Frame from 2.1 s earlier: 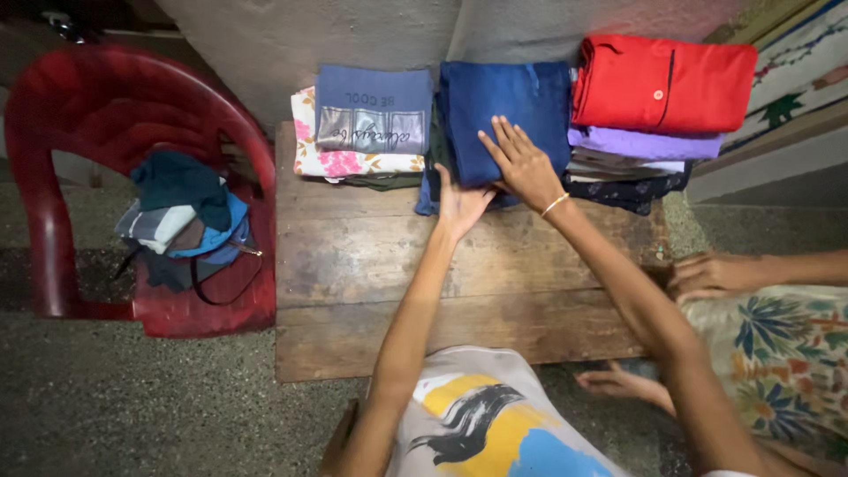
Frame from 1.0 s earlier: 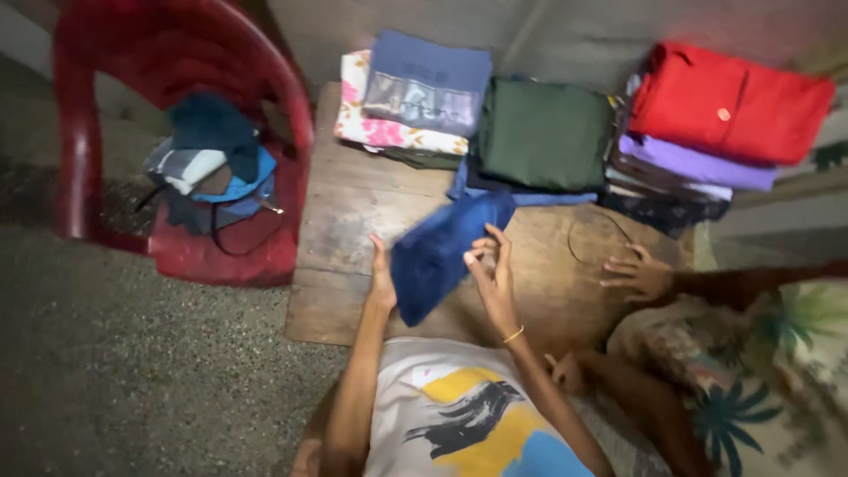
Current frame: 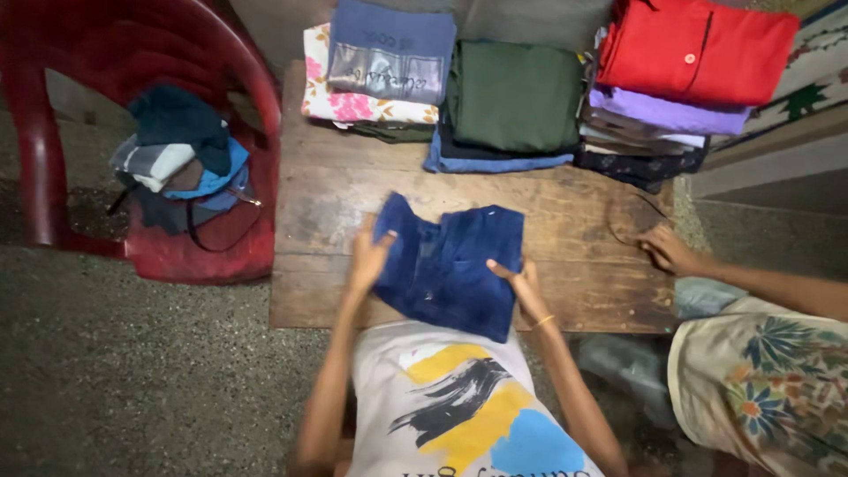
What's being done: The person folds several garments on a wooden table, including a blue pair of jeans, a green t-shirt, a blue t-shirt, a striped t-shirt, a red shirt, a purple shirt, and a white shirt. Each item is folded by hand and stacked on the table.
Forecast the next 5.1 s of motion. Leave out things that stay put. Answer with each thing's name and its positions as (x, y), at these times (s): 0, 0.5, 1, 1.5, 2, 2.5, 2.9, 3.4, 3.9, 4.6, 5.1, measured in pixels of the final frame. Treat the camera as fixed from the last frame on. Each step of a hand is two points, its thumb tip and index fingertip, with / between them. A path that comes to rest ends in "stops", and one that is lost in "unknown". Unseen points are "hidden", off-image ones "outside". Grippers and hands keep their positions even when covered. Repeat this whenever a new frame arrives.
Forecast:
blue jeans: (448, 269) (450, 245) (443, 244) (446, 244) (446, 243) (481, 247) (475, 247) (468, 240) (472, 239) (463, 239) (512, 231)
left hand: (395, 233)/(379, 211) (376, 234)/(371, 229) (372, 236)/(360, 227) (304, 220)/(292, 214) (455, 299)/(458, 281) (416, 259)/(409, 252) (402, 251)/(396, 247) (413, 271)/(406, 265) (411, 223)/(396, 190) (363, 226)/(347, 235) (553, 245)/(535, 243)
right hand: (490, 263)/(499, 246) (476, 234)/(525, 207) (496, 237)/(505, 210) (598, 240)/(611, 230) (430, 233)/(444, 221) (578, 235)/(585, 231) (548, 234)/(587, 220) (505, 228)/(542, 208) (500, 238)/(528, 210) (518, 261)/(541, 237) (522, 252)/(498, 243)

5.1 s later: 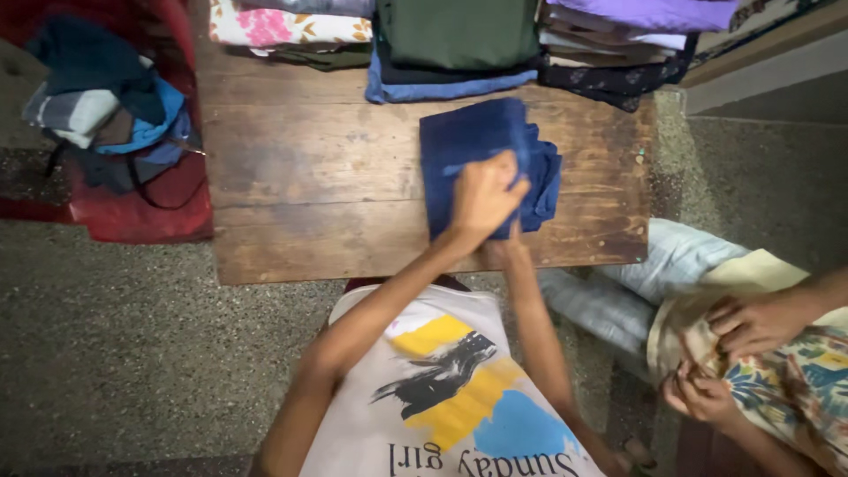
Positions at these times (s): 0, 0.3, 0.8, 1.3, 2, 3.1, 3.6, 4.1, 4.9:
blue jeans: (485, 164) (520, 182) (519, 186) (514, 189) (458, 206) outside outside outside outside
dark green drawstring pants: (460, 32) (460, 32) (460, 32) (460, 32) (460, 32) (460, 32) (460, 32) (460, 32) outside
left hand: (526, 178)/(506, 177) (595, 192)/(587, 181) (506, 178)/(501, 145) (508, 181)/(499, 138) (428, 204)/(410, 179) outside outside outside (194, 168)/(190, 141)
right hand: (500, 186)/(474, 177) (621, 190)/(590, 177) (557, 178)/(586, 149) (536, 176)/(564, 147) (498, 206)/(499, 209) outside outside outside (443, 31)/outside

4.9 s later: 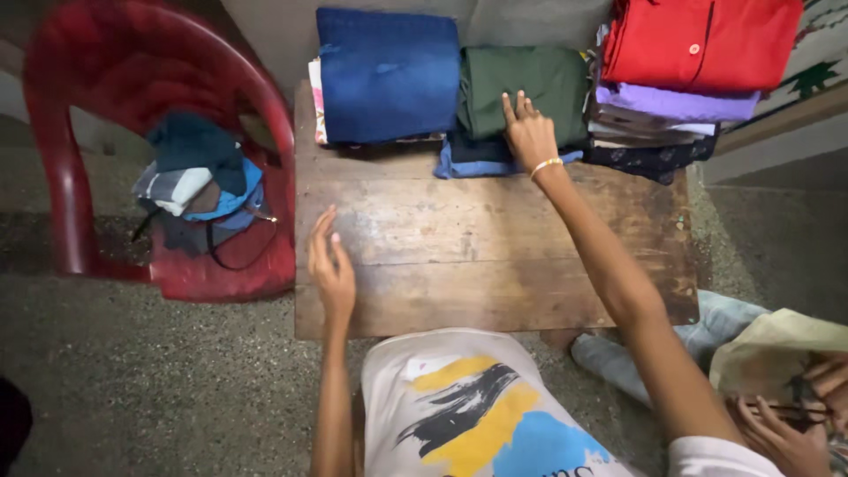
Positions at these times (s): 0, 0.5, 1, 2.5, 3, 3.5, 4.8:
dark green drawstring pants: (525, 93) (503, 201) (476, 286) (474, 294) (512, 311) (464, 264) (402, 272)
left hand: (333, 235)/(331, 214) (388, 310)/(396, 302) (437, 289)/(443, 286) (412, 273)/(426, 277) (414, 258)/(404, 247) (361, 295)/(349, 282) (296, 293)/(292, 277)
right hand: (509, 126)/(506, 88) (497, 264)/(498, 263) (472, 341)/(472, 333) (529, 293)/(495, 280) (667, 310)/(629, 307) (584, 307)/(569, 292) (527, 243)/(519, 241)

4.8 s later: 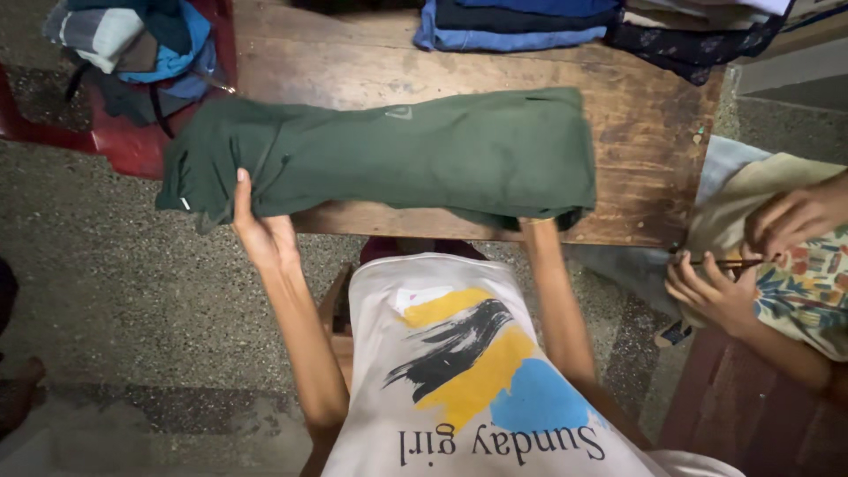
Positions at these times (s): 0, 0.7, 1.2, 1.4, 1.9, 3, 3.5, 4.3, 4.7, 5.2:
dark green drawstring pants: (384, 156) (364, 127) (128, 120) (249, 104) (539, 155) (539, 168) (538, 168) (536, 156) stops
left hand: (241, 176)/(238, 154) (190, 246)/(191, 219) (187, 263)/(139, 277) (128, 255)/(98, 246) (349, 172)/(340, 153) (443, 124)/(417, 101) (463, 101)/(452, 72) (469, 115)/(451, 65) (417, 146)/(395, 117) (439, 164)/(431, 145)
right hand: (538, 138)/(528, 133) (546, 137)/(539, 133) (532, 123)/(526, 118) (578, 137)/(570, 130) (653, 168)/(644, 156) (656, 222)/(668, 222) (672, 153)/(694, 155) (637, 174)/(679, 155) (649, 195)/(671, 201) (654, 195)/(653, 178)

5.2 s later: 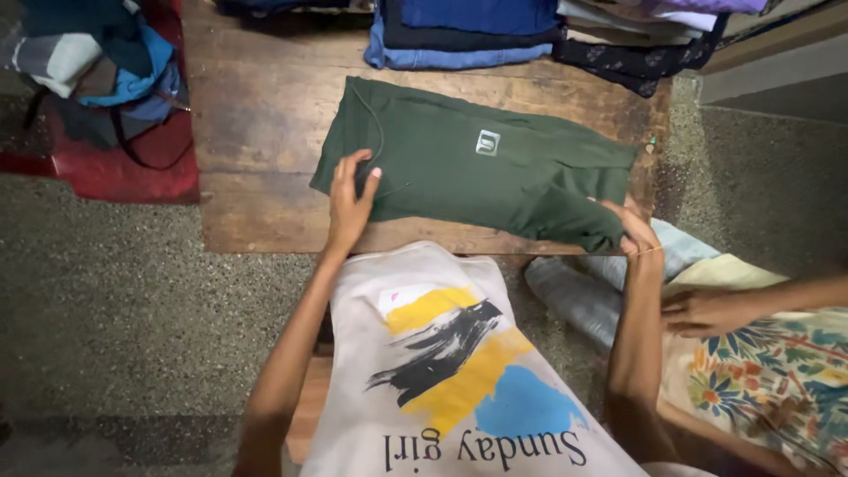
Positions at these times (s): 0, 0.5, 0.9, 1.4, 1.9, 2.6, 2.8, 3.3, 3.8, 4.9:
dark green drawstring pants: (474, 162) (402, 146) (403, 156) (438, 181) (408, 151) (386, 150) (376, 148) (378, 155) (388, 157) (388, 155)
left hand: (375, 170)/(367, 152) (371, 156)/(354, 146) (396, 160)/(405, 167) (337, 149)/(384, 147) (257, 121)/(271, 121) (326, 193)/(304, 164) (318, 201)/(304, 177) (268, 224)/(264, 209) (284, 242)/(276, 238) (307, 208)/(302, 206)
right hand: (594, 198)/(594, 182) (339, 225)/(351, 142) (413, 291)/(388, 270) (501, 192)/(490, 180) (526, 157)/(515, 158) (562, 171)/(572, 173) (482, 161)/(501, 162) (503, 191)/(510, 193) (511, 207)/(514, 197) (499, 132)/(527, 121)

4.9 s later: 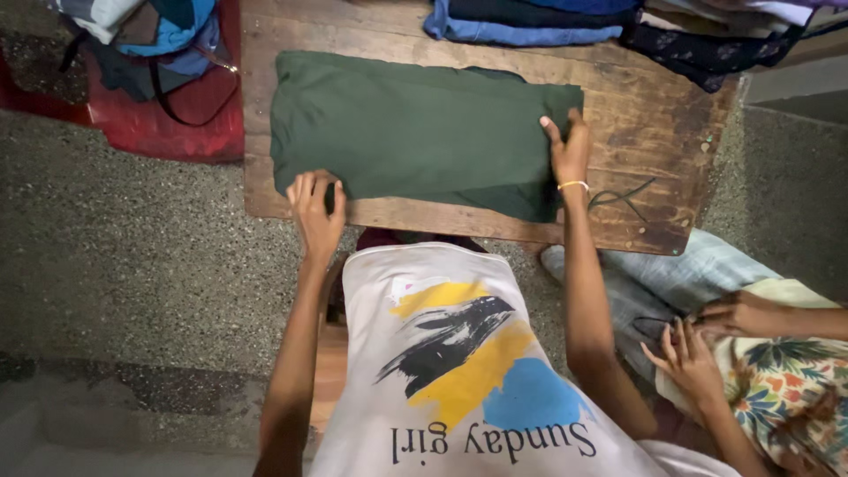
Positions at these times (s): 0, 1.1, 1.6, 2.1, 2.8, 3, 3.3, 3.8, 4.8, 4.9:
dark green drawstring pants: (424, 133) (429, 133) (434, 128) (363, 109) (369, 118) (364, 112) (361, 112) (372, 113) (376, 103) (375, 104)
left hand: (337, 184)/(332, 181) (349, 183)/(349, 173) (396, 166)/(400, 146) (403, 126)/(390, 106) (412, 130)/(373, 105) (372, 137)/(348, 123) (362, 186)/(356, 182) (383, 205)/(391, 203) (346, 125)/(335, 107) (344, 125)/(335, 109)
right hand: (543, 118)/(573, 107) (584, 151)/(604, 145) (551, 148)/(562, 132) (429, 161)/(426, 138) (444, 134)/(434, 113) (472, 184)/(482, 164) (430, 216)/(452, 194) (429, 218)/(431, 205) (439, 102)/(439, 89) (479, 118)/(486, 104)

